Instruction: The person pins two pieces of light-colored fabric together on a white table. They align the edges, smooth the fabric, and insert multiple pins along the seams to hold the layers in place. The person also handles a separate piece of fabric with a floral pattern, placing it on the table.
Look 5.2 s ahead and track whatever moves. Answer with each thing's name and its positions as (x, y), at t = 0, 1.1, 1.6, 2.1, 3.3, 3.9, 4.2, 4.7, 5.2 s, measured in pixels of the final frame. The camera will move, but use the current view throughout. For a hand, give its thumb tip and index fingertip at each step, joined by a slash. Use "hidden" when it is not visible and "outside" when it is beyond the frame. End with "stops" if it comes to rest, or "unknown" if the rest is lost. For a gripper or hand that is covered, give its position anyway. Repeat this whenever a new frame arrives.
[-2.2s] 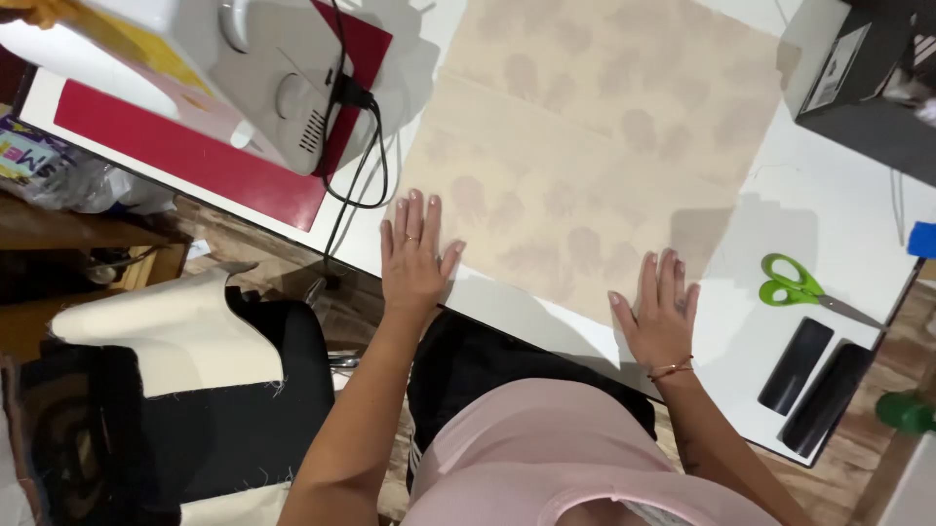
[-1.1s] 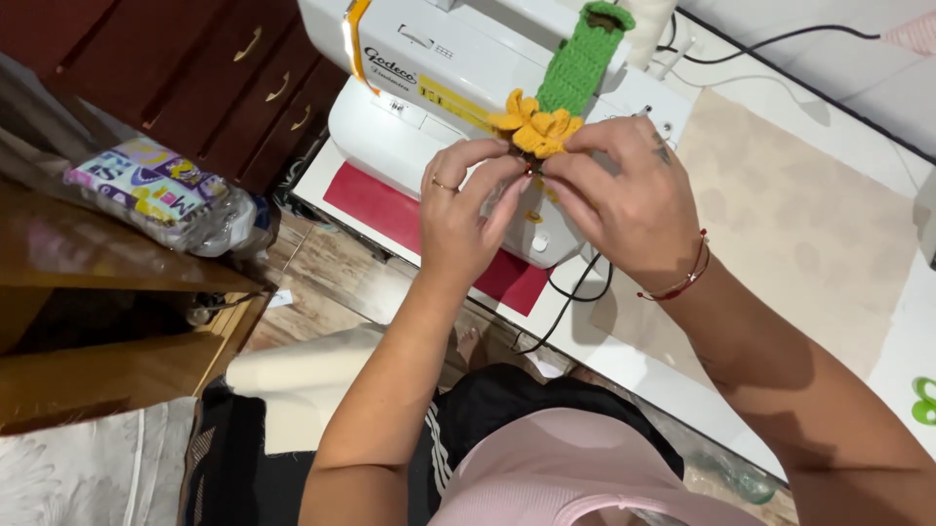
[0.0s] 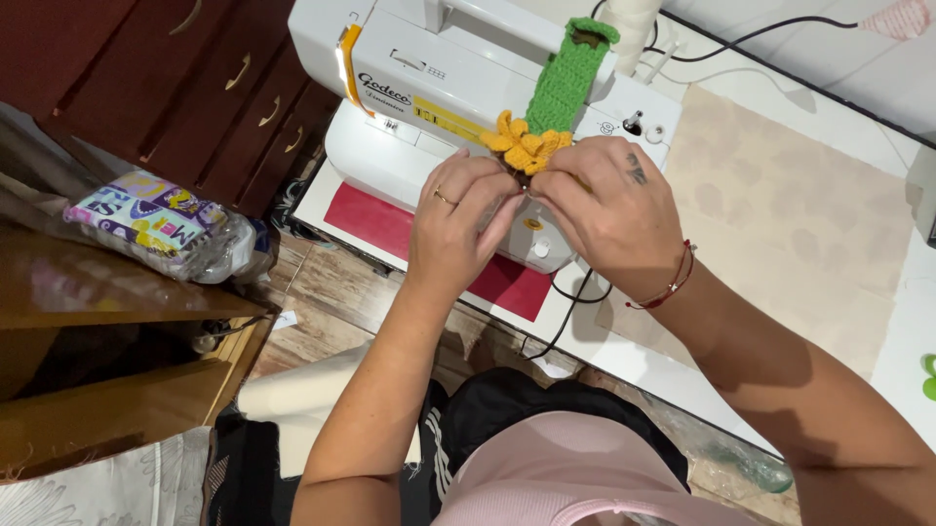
bunch of sewing pins: (524, 186) (527, 186) (763, 202) (828, 289) (868, 271) stops
beige leaf-patterned fabric: (760, 241) (760, 241) (760, 241) (760, 241) (760, 241) (760, 241) (777, 243) (795, 237) (812, 239)
left hand: (525, 192)/(517, 186) (518, 197)/(521, 197) (630, 292)/(630, 293) (762, 324)/(765, 318) (756, 275)/(768, 252) (753, 276)/(766, 252) (756, 280)/(771, 257) (758, 278)/(771, 258) (748, 275)/(764, 256)
right hand: (536, 185)/(538, 183) (530, 202)/(526, 203) (734, 209)/(736, 202) (777, 301)/(775, 289) (803, 259)/(805, 254) (800, 252)/(793, 252) (797, 252)/(797, 250) (799, 251)/(800, 243) (802, 271)/(815, 252)

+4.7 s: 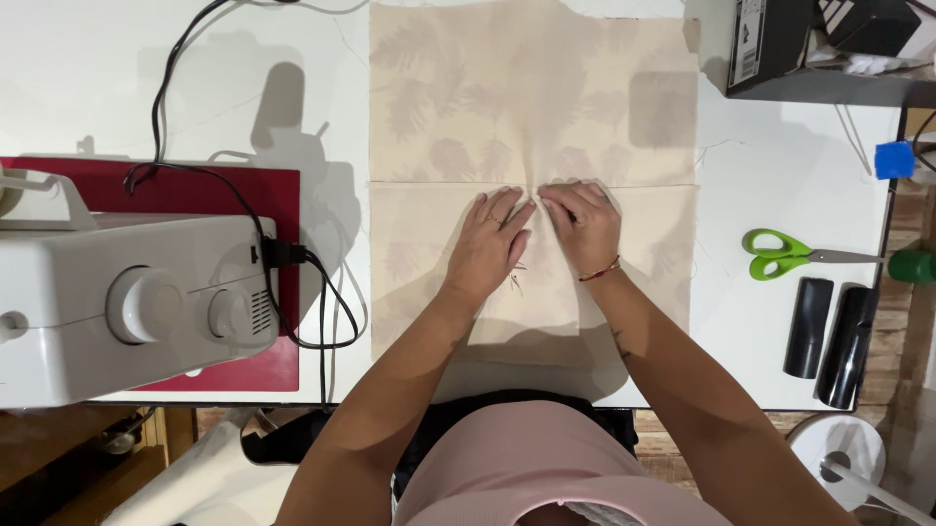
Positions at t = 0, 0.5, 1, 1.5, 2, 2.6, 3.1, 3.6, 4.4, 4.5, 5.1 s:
dark-headed sewing pin: hidden hidden hidden (569, 236) (550, 236) (547, 238) (541, 240) (540, 243) (544, 235) hidden hidden
left hand: (527, 232)/(533, 204) (513, 235)/(523, 206) (517, 240)/(534, 214) (537, 269)/(544, 241) (531, 278)/(539, 246) (523, 279)/(529, 246) (524, 277)/(527, 247) (521, 276)/(521, 248) (391, 211)/(390, 187) (390, 204)/(388, 184) (389, 189)/(365, 182)
right hand: (545, 195)/(537, 190) (557, 217)/(559, 193) (500, 267)/(506, 255) (575, 244)/(571, 235) (557, 234)/(556, 231) (556, 235)/(552, 239) (548, 239)/(548, 238) (542, 253)/(543, 242) (581, 239)/(572, 222) (534, 257)/(525, 250) (517, 263)/(508, 258)

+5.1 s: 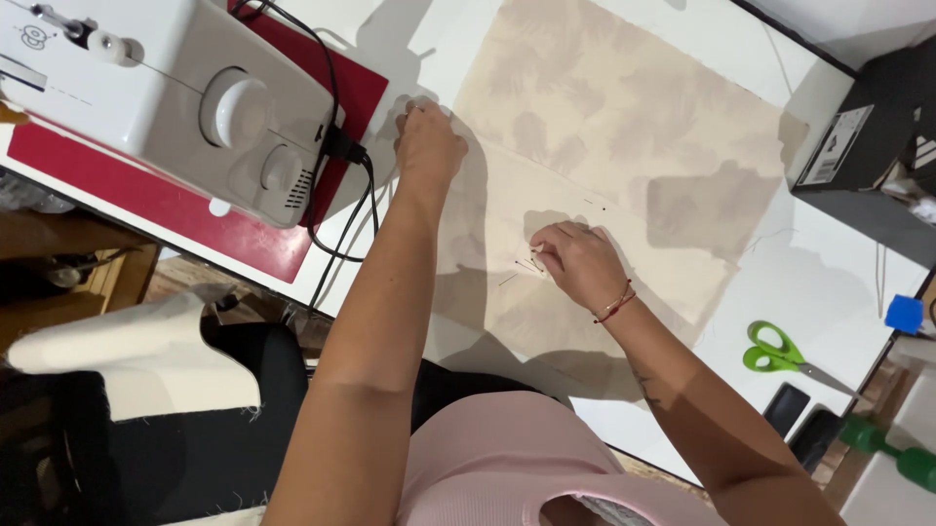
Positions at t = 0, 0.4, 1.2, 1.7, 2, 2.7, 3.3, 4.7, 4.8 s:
dark-headed sewing pin: (535, 253) (534, 254) (464, 148) (463, 144) (462, 146) (468, 146) (454, 152) stops
dark-headed sewing pin: hidden hidden hidden hidden hidden hidden hidden (667, 324) (684, 335)
left hand: (455, 139)/(437, 123) (452, 144)/(444, 135) (452, 151)/(447, 150) (450, 148)/(448, 148) (450, 153)/(450, 151) (455, 168)/(445, 171) (423, 199)/(415, 143) (600, 255)/(624, 244) (622, 286)/(654, 281)
right hand: (544, 258)/(538, 249) (540, 258)/(537, 253) (475, 139)/(475, 139) (474, 136)/(473, 140) (467, 143)/(469, 142) (474, 140)/(472, 141) (494, 149)/(487, 122) (666, 332)/(670, 325) (681, 342)/(688, 341)

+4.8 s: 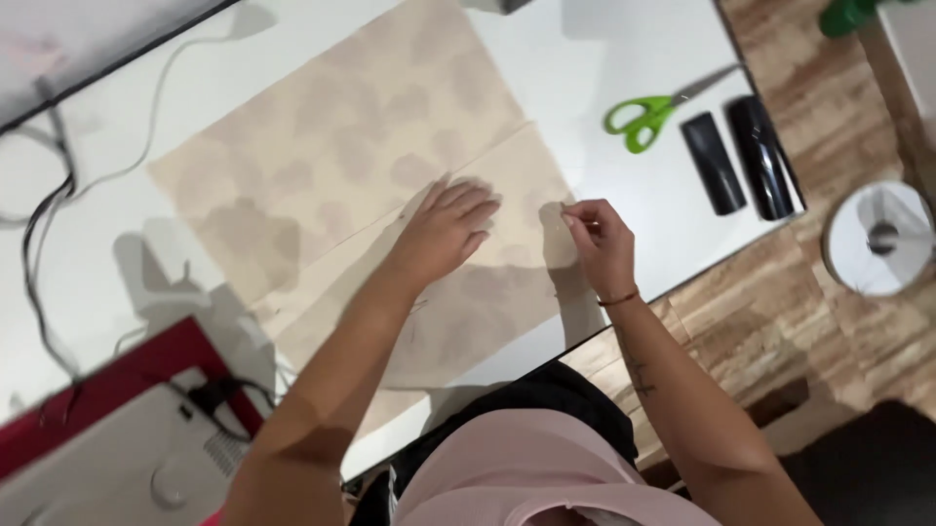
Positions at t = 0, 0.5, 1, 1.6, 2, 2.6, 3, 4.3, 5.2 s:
dark-headed sewing pin: (563, 210) (541, 172) (539, 175) (532, 180) (530, 185) (530, 187) (531, 176) (528, 142) (528, 142)
left hand: (485, 237)/(498, 208) (516, 159)/(540, 134) (512, 171)/(530, 154) (522, 165)/(542, 156) (521, 162)/(540, 153) (528, 160)/(543, 156) (508, 138)/(524, 128) (364, 304)/(316, 278) (411, 334)/(403, 338)
right hand: (568, 217)/(571, 211) (549, 173)/(550, 171) (547, 176)/(546, 175) (544, 177)/(544, 178) (539, 182)/(542, 182) (536, 180)/(541, 181) (538, 176)/(540, 170) (446, 244)/(426, 238) (428, 275)/(416, 273)

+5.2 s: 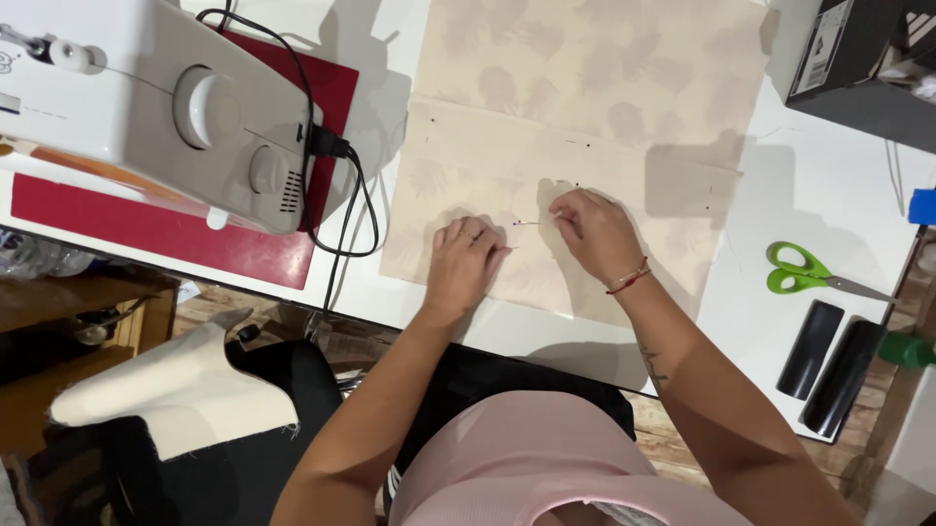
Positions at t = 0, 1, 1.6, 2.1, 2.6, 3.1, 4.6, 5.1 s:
dark-headed sewing pin: (551, 215) (404, 280) (403, 281) (398, 278) (391, 279) (390, 278) hidden (496, 281)
dark-headed sewing pin: hidden hidden hidden hidden hidden hidden (618, 258) (688, 329)
left hand: (508, 251)/(498, 248) (405, 321)/(411, 285) (401, 325)/(408, 287) (403, 327)/(410, 287) (403, 326)/(408, 285) (410, 321)/(414, 281) (459, 266)/(452, 207) (619, 369)/(647, 327)
right hand: (561, 223)/(555, 212) (439, 277)/(426, 273) (442, 278)/(429, 275) (441, 276)/(427, 275) (427, 277)/(419, 278) (424, 273)/(418, 271) (618, 272)/(620, 258) (674, 326)/(675, 319)

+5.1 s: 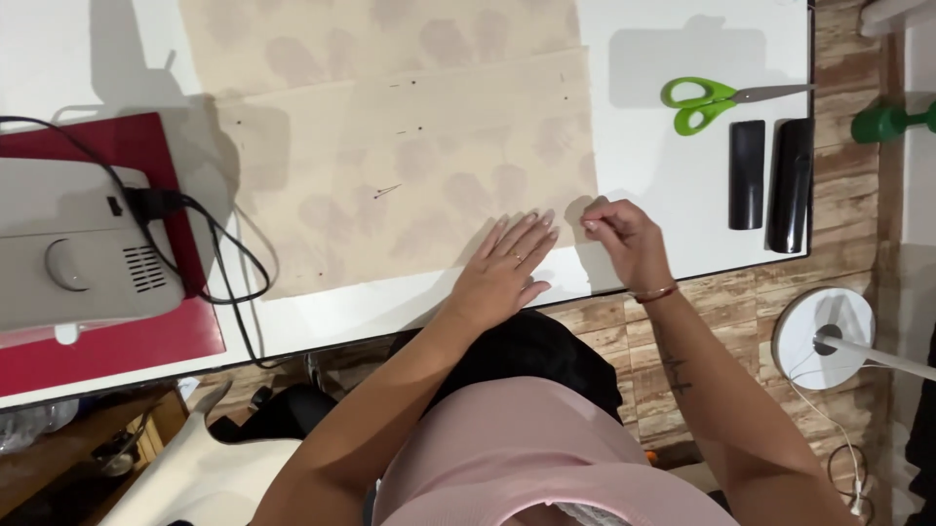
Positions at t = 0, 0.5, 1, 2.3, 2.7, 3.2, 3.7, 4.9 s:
dark-headed sewing pin: (582, 222) (583, 224) (576, 226) (575, 234) (598, 236) stops
left hand: (552, 288)/(558, 236) (544, 282)/(555, 238) (546, 282)/(553, 237) (544, 282)/(552, 245) (452, 233)/(446, 196) (367, 250)/(329, 205) (398, 206)/(376, 156) outside
right hand: (586, 221)/(584, 215) (586, 227)/(585, 220) (585, 231)/(576, 229) (580, 242)/(577, 234) (600, 254)/(597, 233) (604, 242)/(607, 242) (432, 225)/(432, 220) (335, 42)/(336, 38)

